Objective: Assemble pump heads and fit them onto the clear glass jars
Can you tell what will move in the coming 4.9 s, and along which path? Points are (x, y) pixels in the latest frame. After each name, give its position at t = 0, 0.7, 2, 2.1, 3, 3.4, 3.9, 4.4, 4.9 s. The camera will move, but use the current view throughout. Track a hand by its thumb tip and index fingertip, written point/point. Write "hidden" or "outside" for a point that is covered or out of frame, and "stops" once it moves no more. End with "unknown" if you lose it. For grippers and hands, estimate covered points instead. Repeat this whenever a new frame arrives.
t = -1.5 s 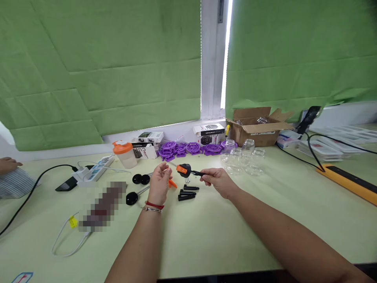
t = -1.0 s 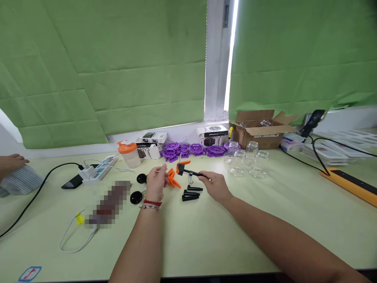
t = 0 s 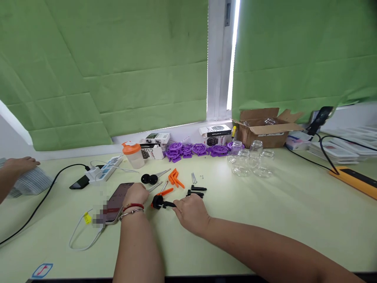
black pump head with orange lever: (160, 203) (159, 196) (152, 192) stops
black pump cap with metal tube: hidden (159, 175) (175, 180) (174, 180) (171, 179) (159, 175) (163, 176) (177, 179) (181, 180)
orange lever: (177, 182) (177, 182) (177, 182) (177, 182) (177, 182) (177, 182) (185, 171) (210, 161) (206, 169)
right hand: (176, 208)/(179, 210) (167, 200)/(170, 194) (202, 185)/(197, 184) (202, 188)/(199, 188) (206, 188)/(204, 189) (191, 180)/(191, 184) (193, 176)/(192, 178) (218, 173)/(213, 167) (214, 179)/(207, 170)

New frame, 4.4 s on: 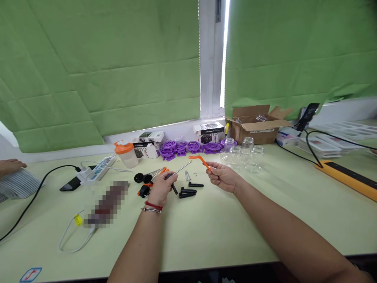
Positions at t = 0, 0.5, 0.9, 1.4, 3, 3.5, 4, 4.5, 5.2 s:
black pump cap with metal tube: (169, 178) (173, 178) (178, 179) (183, 182) (169, 171) (166, 171) (166, 171) (165, 170) (170, 172)
orange lever: (200, 159) (196, 166) (192, 172) (191, 179) (179, 167) (175, 167) stops
left hand: (179, 174)/(177, 175) (183, 176)/(180, 177) (190, 181)/(185, 178) (194, 186)/(184, 171) (174, 169)/(171, 165) (172, 168)/(169, 166) (171, 168)/(168, 166) (170, 168)/(166, 165) (177, 171)/(173, 162)
right hand: (209, 170)/(206, 164) (206, 176)/(200, 168) (201, 181)/(195, 174) (200, 181)/(193, 178) (194, 179)/(192, 182) (193, 178)/(191, 179) (187, 178)/(187, 178) (185, 182)/(185, 179) (200, 168)/(201, 168)

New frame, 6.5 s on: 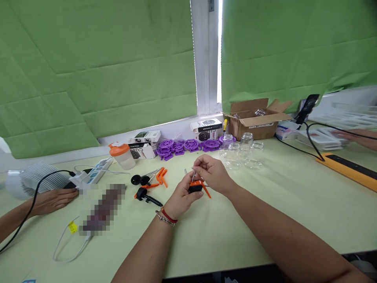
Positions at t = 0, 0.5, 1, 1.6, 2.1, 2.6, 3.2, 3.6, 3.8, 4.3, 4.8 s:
black pump cap with metal tube: (195, 188) (197, 191) (195, 186) (195, 189) (194, 187) (167, 173) (167, 172) stops
orange lever: (203, 185) (205, 189) (203, 186) (204, 189) (206, 190) (178, 167) (175, 165) (174, 164) stops
black plastic nozzle tube: (192, 185) (192, 185) (192, 185) (192, 185) (192, 185) (192, 185) (194, 184) (186, 187) (184, 188) (182, 190) (181, 184)
left hand: (203, 193)/(202, 172) (204, 196)/(202, 179) (200, 190)/(201, 182) (201, 194)/(200, 180) (201, 192)/(199, 179) (174, 170)/(172, 167) (168, 169)/(167, 169) (163, 167)/(164, 166) (164, 167)/(165, 165) stops
right hand: (195, 168)/(196, 167) (195, 170)/(195, 169) (196, 170)/(198, 169) (197, 176)/(197, 178) (193, 181)/(192, 185) (201, 166)/(198, 168) (199, 186)/(196, 187) (187, 190)/(189, 193) (186, 190)/(187, 194) (182, 191)/(184, 195) (182, 190)/(184, 194)

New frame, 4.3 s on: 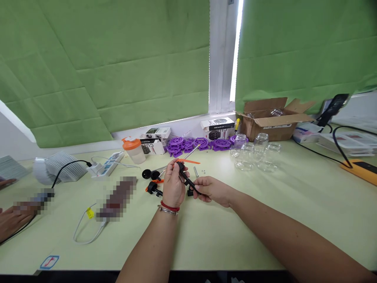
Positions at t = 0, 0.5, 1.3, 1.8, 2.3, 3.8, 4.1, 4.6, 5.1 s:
black plastic nozzle tube: (193, 186) (192, 181) (192, 180) (191, 180) (191, 181) (194, 179) stops
left hand: (177, 163)/(179, 160) (178, 164)/(177, 158) (179, 165)/(178, 159) (179, 166)/(178, 160) (179, 166)/(179, 160) (184, 167)/(182, 158) (184, 167)/(182, 159) (186, 168)/(182, 160) (182, 167)/(176, 154)
right hand: (193, 188)/(195, 191) (193, 187)/(194, 191) (193, 187)/(196, 192) (192, 187)/(196, 194) (191, 189)/(194, 194) (196, 185)/(199, 191) (195, 185)/(199, 192) (192, 185)/(196, 192) (194, 180)/(191, 186)

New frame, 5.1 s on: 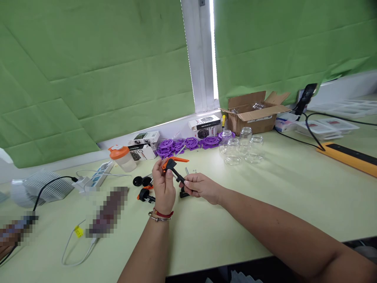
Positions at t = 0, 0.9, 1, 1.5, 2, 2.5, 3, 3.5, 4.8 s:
black pump cap with metal tube: (170, 165) (168, 166) (169, 166) (174, 165) (176, 166) (176, 169) (174, 171) (174, 169) (178, 171)
orange lever: (177, 159) (167, 165) (170, 173) hidden hidden hidden hidden hidden hidden
black plastic nozzle tube: (182, 180) (186, 184) (185, 183) (190, 182) (191, 183) (191, 182) (189, 181) stops
left hand: (169, 171)/(162, 159) (179, 174)/(166, 159) (184, 177)/(167, 157) (197, 191)/(171, 157) (199, 190)/(175, 159) (198, 186)/(175, 160) (198, 185)/(173, 161) (194, 186)/(173, 161) (197, 186)/(179, 162)
right hand: (182, 182)/(181, 188) (184, 179)/(182, 183) (184, 179)/(184, 184) (187, 176)/(185, 184) (186, 178)/(186, 185) (187, 177)/(185, 184) (189, 181)/(183, 184) (188, 184)/(190, 186) (187, 182)/(191, 186)

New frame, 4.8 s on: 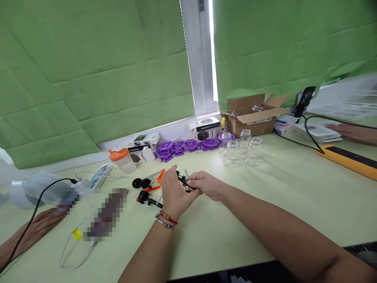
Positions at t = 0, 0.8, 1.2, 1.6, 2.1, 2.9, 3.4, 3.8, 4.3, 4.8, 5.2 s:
black pump cap with metal tube: (177, 174) (181, 175) (181, 175) (182, 176) (180, 176) (173, 179) (181, 183) (185, 188) (185, 188) (188, 191) (190, 193)
orange lever: hidden hidden hidden hidden hidden (170, 191) (173, 198) (177, 200) (177, 201) (179, 203) (180, 204)
left hand: (196, 188)/(178, 165) (200, 189)/(184, 169) (197, 186)/(183, 170) (197, 186)/(184, 172) (198, 187)/(180, 170) (174, 173)/(168, 172) (173, 173)/(177, 177) (178, 173)/(183, 181) (178, 172)/(184, 182) (182, 174)/(188, 183) (184, 175)/(192, 184)
right hand: (186, 184)/(191, 188) (188, 184)/(192, 189) (188, 182)/(190, 188) (188, 182)/(190, 188) (188, 182)/(189, 187) (201, 173)/(198, 172) (198, 175)/(197, 177) (199, 175)/(198, 177) (197, 176)/(197, 178) (191, 175)/(191, 178) (191, 181)/(189, 186)

